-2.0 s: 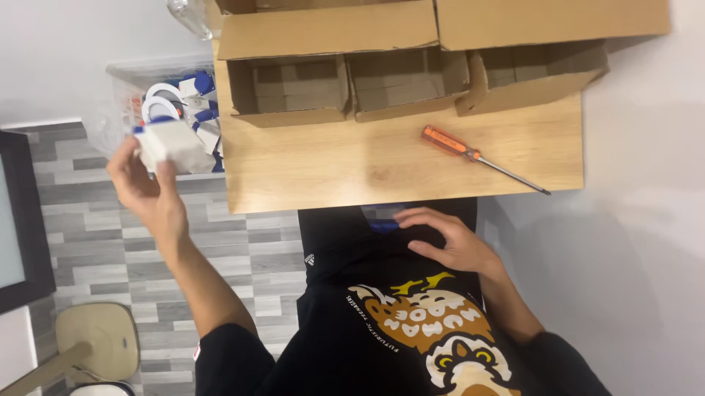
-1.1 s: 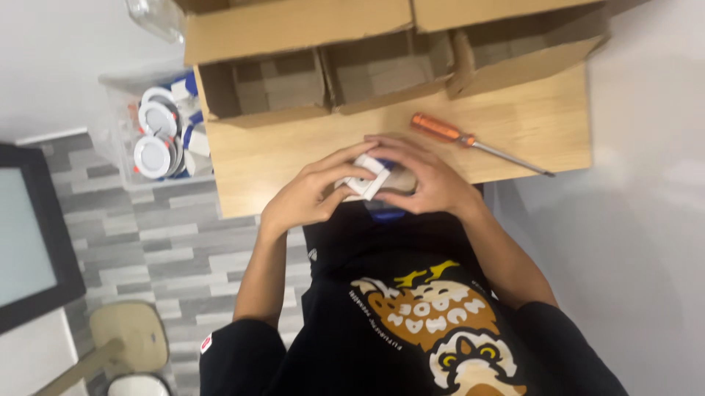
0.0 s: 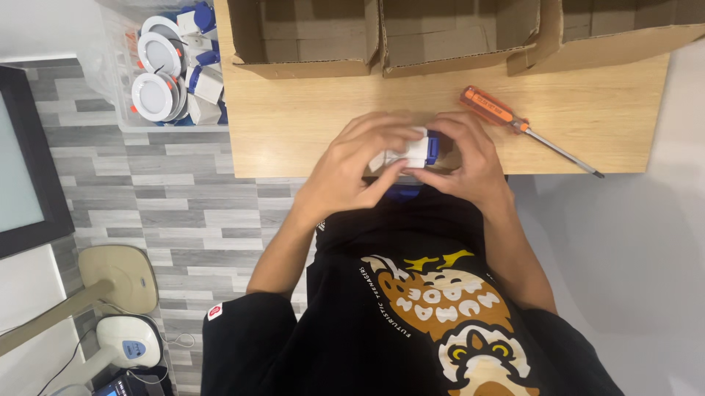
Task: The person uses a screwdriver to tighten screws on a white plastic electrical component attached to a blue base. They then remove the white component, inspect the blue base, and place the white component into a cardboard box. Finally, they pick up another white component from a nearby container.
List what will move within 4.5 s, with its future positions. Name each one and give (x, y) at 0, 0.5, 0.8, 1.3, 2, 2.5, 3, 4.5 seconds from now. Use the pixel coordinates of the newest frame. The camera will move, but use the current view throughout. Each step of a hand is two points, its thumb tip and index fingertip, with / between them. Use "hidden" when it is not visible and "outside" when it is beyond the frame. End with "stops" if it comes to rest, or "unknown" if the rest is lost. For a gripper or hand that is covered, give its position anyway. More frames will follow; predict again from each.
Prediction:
orange-handled screwdriver: (529, 131) (529, 131) (529, 131) (529, 131) (529, 131) (533, 131) (604, 212) (525, 177)
left hand: (414, 160)/(409, 151) (425, 167)/(420, 146) (414, 154)/(416, 145) (408, 153)/(418, 149) (440, 74)/(422, 65) (443, 177)/(432, 142) (430, 165)/(426, 136) (430, 165)/(424, 134)
right hand: (408, 163)/(429, 123) (407, 164)/(428, 123) (407, 163)/(429, 123) (406, 163)/(429, 123) (404, 171)/(430, 127) (489, 116)/(503, 96) (701, 225)/(684, 209) (579, 179)/(588, 172)

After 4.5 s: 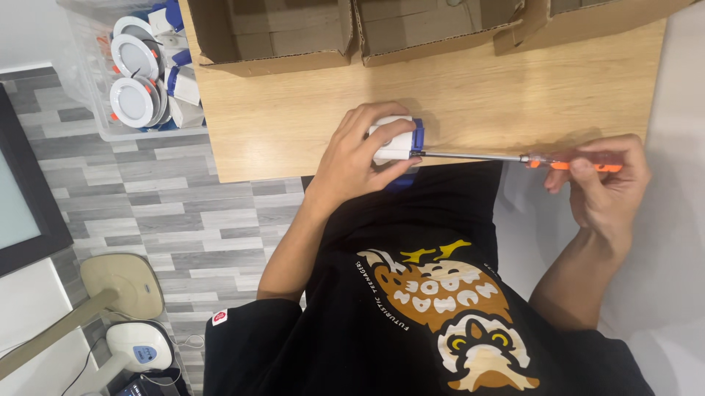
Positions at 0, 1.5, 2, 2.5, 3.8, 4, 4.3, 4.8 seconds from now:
right hand: (578, 160)/(587, 151) (561, 169)/(563, 160) (571, 156)/(566, 162) (567, 184)/(566, 148) (563, 195)/(572, 152) (577, 159)/(566, 163) (562, 181)/(576, 177) (565, 176)/(566, 167)

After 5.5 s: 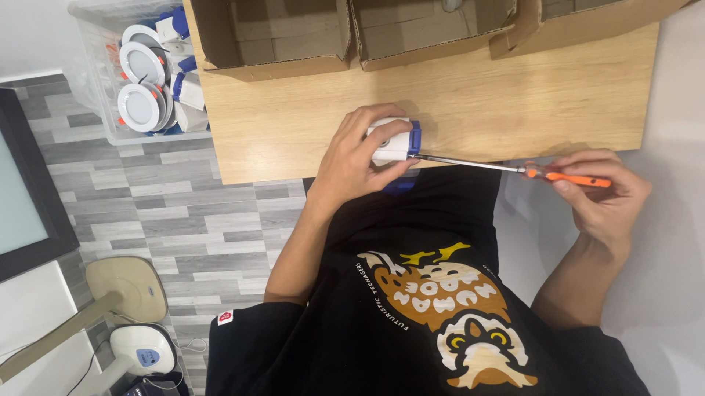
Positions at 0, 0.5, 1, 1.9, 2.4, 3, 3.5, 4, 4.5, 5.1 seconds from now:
white plastic component with blue base: (394, 141) (393, 141) (395, 143) (394, 150) (396, 136) (406, 137) stops
orange-handled screwdriver: (515, 168) (515, 171) (526, 171) (555, 155) (565, 145) (537, 163) (528, 159) (525, 158) (519, 163) (516, 165)
small metal screw: (412, 155) (411, 158) (419, 161) (285, 11) stops
left hand: (418, 157)/(408, 125) (417, 157)/(407, 126) (425, 165)/(420, 148) (369, 106)/(361, 93) (419, 155)/(409, 111) (429, 157)/(421, 121) stops
right hand: (554, 180)/(566, 173) (560, 179)/(563, 171) (574, 189)/(585, 186) (598, 184)/(614, 183) (633, 164)/(636, 157) (601, 173)/(605, 166) (590, 167)/(594, 159) (590, 166)/(585, 157) (560, 178)/(569, 164) (564, 165)/(559, 160)

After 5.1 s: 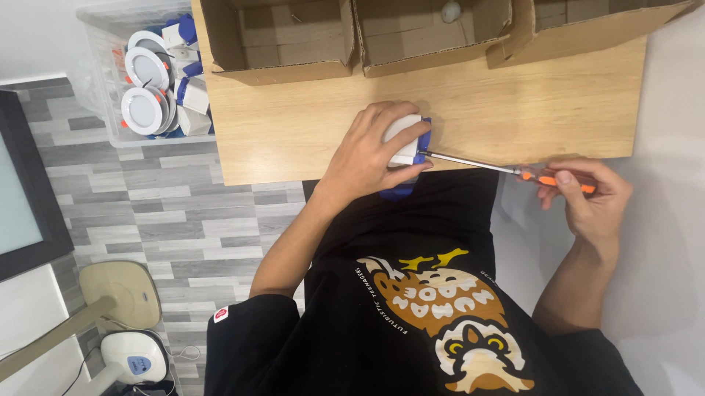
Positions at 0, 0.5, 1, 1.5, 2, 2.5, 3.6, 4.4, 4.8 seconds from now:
right hand: (559, 171)/(554, 166) (581, 161)/(560, 162) (555, 182)/(575, 168) (559, 184)/(575, 172) (563, 169)/(572, 159) (585, 168)/(562, 163) (567, 181)/(577, 169) (559, 183)/(578, 175) (566, 171)/(564, 166)

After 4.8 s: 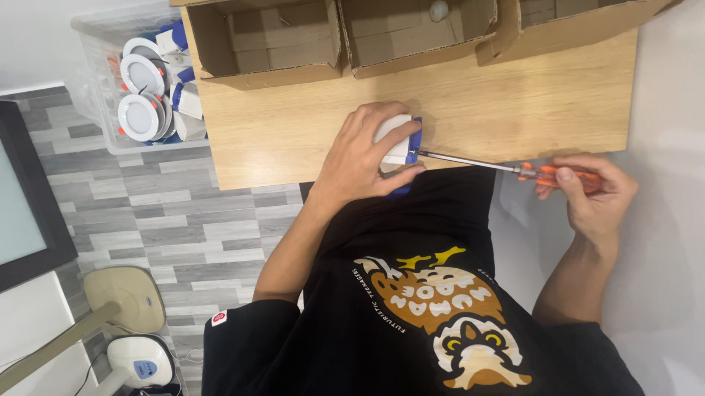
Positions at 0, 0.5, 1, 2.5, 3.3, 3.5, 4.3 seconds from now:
white plastic component with blue base: (399, 140) (399, 140) (397, 137) (395, 137) (401, 127) (402, 125) (405, 131)
orange-handled screwdriver: (513, 169) (512, 168) (524, 165) (534, 147) (532, 148) (530, 151) (528, 154)
small metal screw: (413, 152) (415, 152) (421, 150) (293, 44) stops
left hand: (425, 165)/(416, 126) (405, 160)/(418, 128) (414, 162)/(415, 132) (421, 166)/(400, 108) (422, 150)/(410, 113) (422, 146)/(412, 115) (425, 151)/(421, 131)
right hand: (559, 167)/(557, 162) (568, 160)/(548, 167) (573, 183)/(581, 173) (591, 168)/(605, 156) (600, 159)/(608, 153) (599, 160)/(606, 155) (595, 160)/(599, 153)

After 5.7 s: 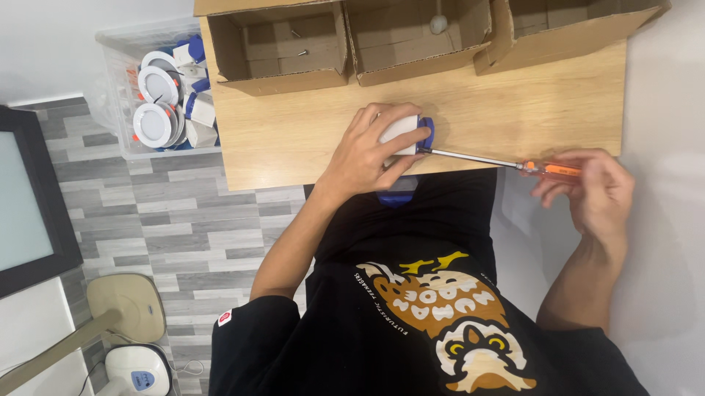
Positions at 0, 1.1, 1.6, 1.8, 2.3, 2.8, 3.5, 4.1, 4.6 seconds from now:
right hand: (587, 161)/(558, 163) (560, 168)/(564, 159) (572, 150)/(550, 157) (561, 166)/(565, 157) (572, 152)/(554, 157) (556, 177)/(574, 161) (556, 175)/(572, 159) (559, 169)/(571, 159) (570, 154)/(565, 158)

